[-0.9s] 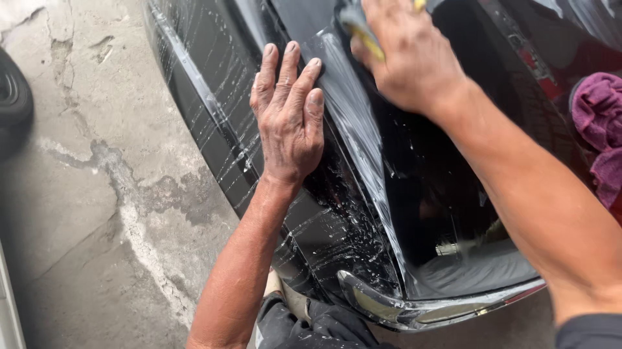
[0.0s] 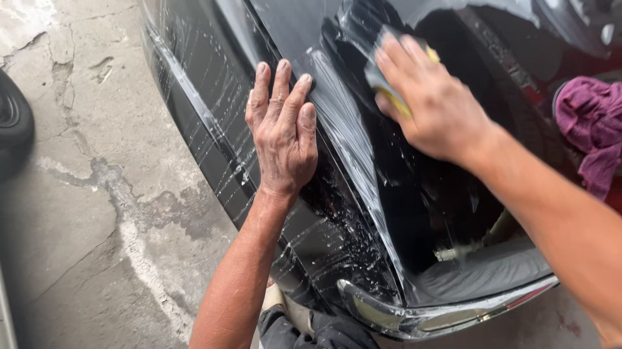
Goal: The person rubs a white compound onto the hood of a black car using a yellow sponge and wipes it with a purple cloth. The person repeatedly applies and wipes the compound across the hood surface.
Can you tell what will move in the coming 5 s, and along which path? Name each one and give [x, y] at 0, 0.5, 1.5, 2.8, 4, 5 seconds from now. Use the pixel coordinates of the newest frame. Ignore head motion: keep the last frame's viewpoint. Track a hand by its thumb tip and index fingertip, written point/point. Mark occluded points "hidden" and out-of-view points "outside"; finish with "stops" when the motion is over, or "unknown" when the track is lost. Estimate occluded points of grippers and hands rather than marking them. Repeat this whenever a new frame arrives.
yellow sponge with grey sanding sheet: [400, 78] [420, 105] [440, 108] [446, 223] [392, 56] [413, 39]
right hand: [371, 92]/[373, 47] [394, 124]/[401, 73] [416, 133]/[422, 86] [425, 239]/[418, 197] [369, 75]/[367, 32] [387, 55]/[387, 16]

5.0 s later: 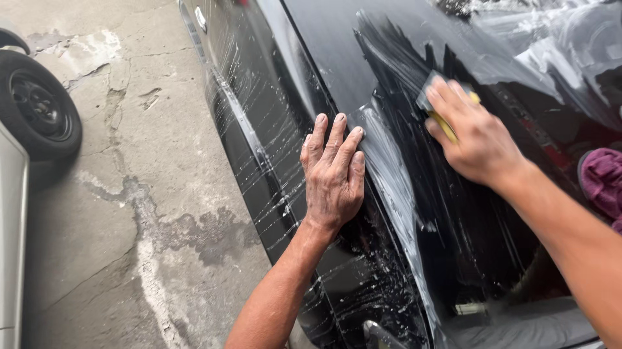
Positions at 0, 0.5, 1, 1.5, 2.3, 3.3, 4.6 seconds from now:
yellow sponge with grey sanding sheet: [445, 105] [448, 81] [444, 69] [426, 60] [414, 52] [451, 94] outside
left hand: [360, 152]/[359, 129] [357, 155]/[356, 133] [356, 157]/[355, 134] [355, 158]/[353, 135] [351, 160]/[351, 137] [347, 157]/[347, 135] [519, 300]/[489, 241]
right hand: [421, 116]/[423, 85] [429, 89]/[433, 63] [419, 73]/[427, 46] [404, 63]/[415, 34] [391, 53]/[401, 34] [429, 101]/[436, 76] outside/[615, 226]

